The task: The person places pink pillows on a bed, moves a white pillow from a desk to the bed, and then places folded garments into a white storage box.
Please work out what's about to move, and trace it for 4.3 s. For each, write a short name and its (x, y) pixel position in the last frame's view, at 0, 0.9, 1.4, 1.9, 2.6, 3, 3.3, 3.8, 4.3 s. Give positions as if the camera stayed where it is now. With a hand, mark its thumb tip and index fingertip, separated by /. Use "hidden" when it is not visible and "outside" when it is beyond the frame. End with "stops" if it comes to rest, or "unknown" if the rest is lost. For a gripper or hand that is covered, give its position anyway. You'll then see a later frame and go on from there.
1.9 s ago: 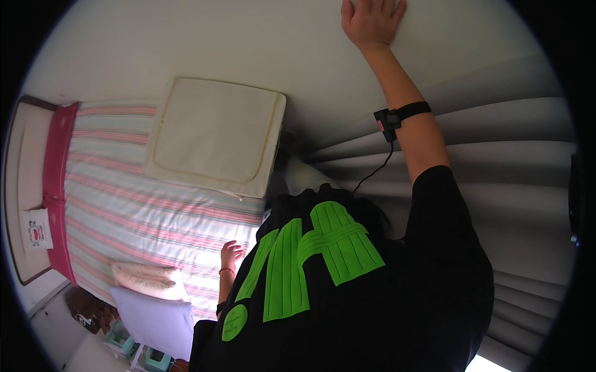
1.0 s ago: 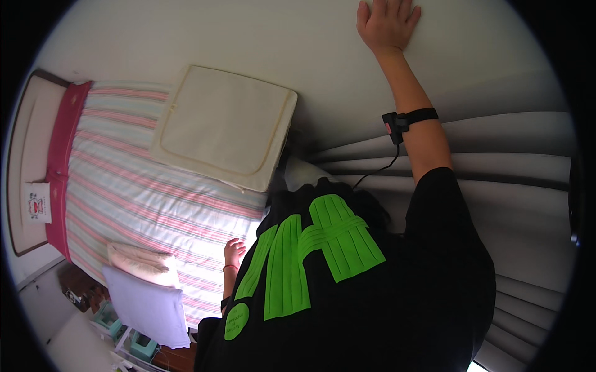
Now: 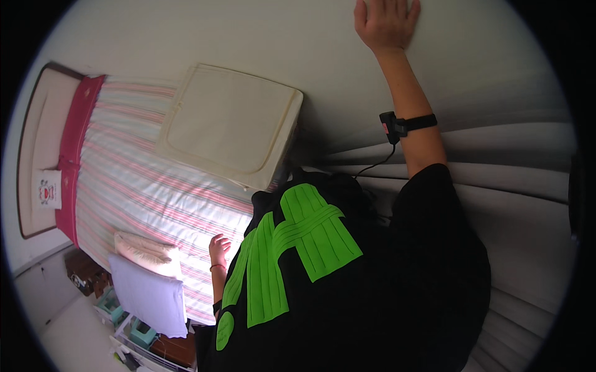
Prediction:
left hand: (222, 240)/(222, 234) (236, 256)/(235, 251) (245, 276)/(241, 272) (279, 287)/(275, 285) (296, 319)/(299, 310) (305, 325)/(302, 320) (305, 331)/(301, 330) (300, 340)/(305, 337) (299, 340)/(303, 334)
right hand: outside (304, 122)/(303, 122) (273, 112)/(265, 96) (270, 103)/(265, 90) (215, 213)/(214, 206) (198, 285)/(199, 279) (210, 310)/(211, 307) (244, 360)/(244, 357) (282, 364)/(286, 367)

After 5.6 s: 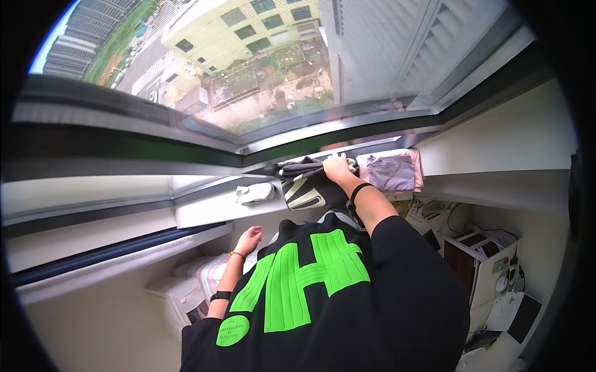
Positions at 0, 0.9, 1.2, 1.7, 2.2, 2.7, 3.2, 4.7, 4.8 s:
folded black clothes with BAD lettering: (315, 186) (230, 255) (208, 284) (200, 309) (168, 302) (152, 305) (144, 312) (179, 309) (180, 310)
left hand: (258, 232)/(258, 225) (234, 262)/(227, 252) (213, 299)/(209, 292) (224, 320)/(218, 310) (182, 298)/(182, 294) (169, 311)/(167, 312) (156, 319)/(157, 323) (188, 312)/(201, 316) (188, 310)/(199, 313)
right hand: (329, 166)/(331, 167) (241, 244)/(243, 241) (201, 262)/(201, 261) (175, 291)/(176, 290) (145, 286)/(147, 287) (132, 295)/(135, 298) (130, 304)/(132, 307) (163, 296)/(167, 292) (163, 296)/(168, 292)

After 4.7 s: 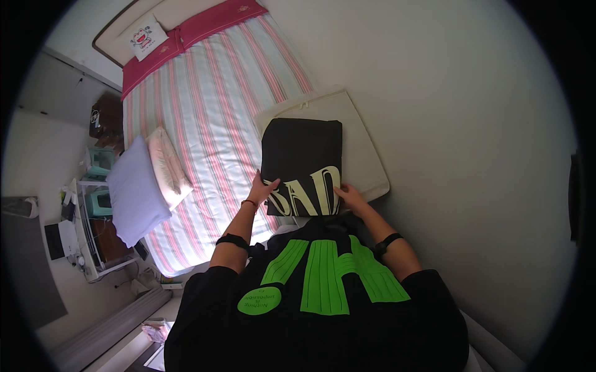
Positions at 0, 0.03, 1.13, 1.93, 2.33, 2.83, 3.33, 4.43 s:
folded black clothes with BAD lettering: (302, 166) (299, 165) (349, 164) (353, 164) (349, 163) (342, 154) (345, 150) (345, 166)
left hand: (274, 181)/(261, 173) (276, 182)/(265, 174) (288, 157)/(286, 159) (287, 134)/(285, 134) (289, 132)/(285, 133) (290, 136)/(285, 137) (289, 136)/(284, 139) (317, 202)/(317, 202)
right hand: (331, 187)/(334, 184) (330, 189)/(332, 187) (372, 183)/(369, 183) (375, 189)/(372, 198) (341, 145)/(344, 131) (340, 119)/(341, 118) (340, 137)/(339, 123) (340, 208)/(337, 214)

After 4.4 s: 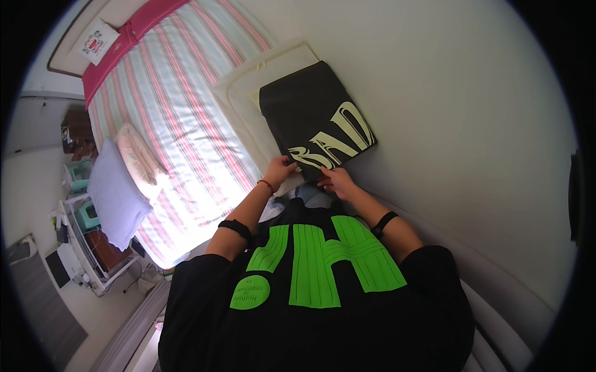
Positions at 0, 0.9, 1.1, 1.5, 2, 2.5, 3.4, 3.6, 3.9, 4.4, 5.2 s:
left hand: (296, 164)/(297, 163) (227, 232)/(229, 229) (255, 271)/(256, 265) (237, 274)/(237, 268) (245, 283)/(245, 278) (280, 305)/(281, 301) (271, 302)/(275, 298) (256, 300)/(261, 297) (229, 308)/(235, 306) (212, 308)/(218, 307) (180, 318)/(190, 315)
right hand: (322, 166)/(319, 173) (357, 226)/(365, 223) (318, 195)/(326, 190) (212, 180)/(216, 171) (229, 176)/(232, 170) (255, 173)/(258, 168) (186, 234)/(190, 227) (181, 233)/(184, 227) (174, 211)/(175, 205) (143, 263)/(145, 261) (133, 306)/(135, 304)

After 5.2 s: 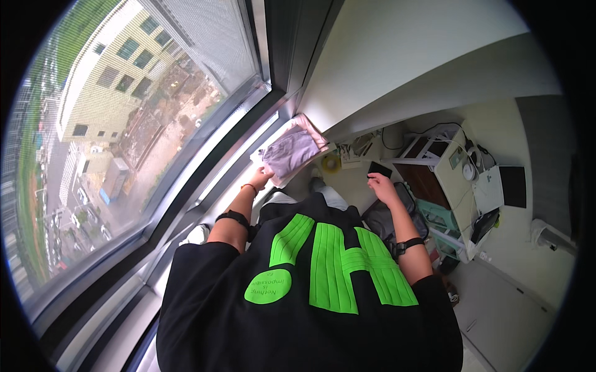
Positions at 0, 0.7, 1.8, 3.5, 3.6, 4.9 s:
small bundle of white and black socks: (197, 235) (197, 235) (200, 232) (216, 350) (221, 351) outside
left hand: (275, 172)/(264, 167) (265, 209)/(261, 206) (195, 238)/(187, 241) (233, 355)/(227, 363) (237, 351)/(231, 359) (240, 369)/(250, 370)
right hand: (369, 180)/(368, 176) (332, 151)/(327, 149) (207, 224)/(215, 208) (200, 329)/(192, 337) (205, 337)/(199, 343) outside

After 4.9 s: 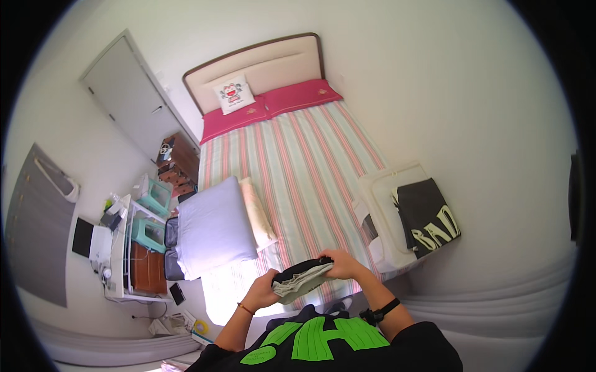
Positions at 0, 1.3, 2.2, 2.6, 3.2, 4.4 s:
small bundle of white and black socks: (302, 278) (418, 225) (410, 181) stops
left hand: (286, 292)/(279, 279) (392, 234)/(387, 222) (396, 187)/(389, 186) (397, 189)/(390, 188) (358, 224)/(354, 222) (357, 281)/(357, 280)
right hand: (322, 276)/(319, 261) (427, 216)/(428, 206) (419, 174)/(423, 172) (421, 177)/(425, 172) (409, 192)/(410, 180) (421, 224)/(427, 229)

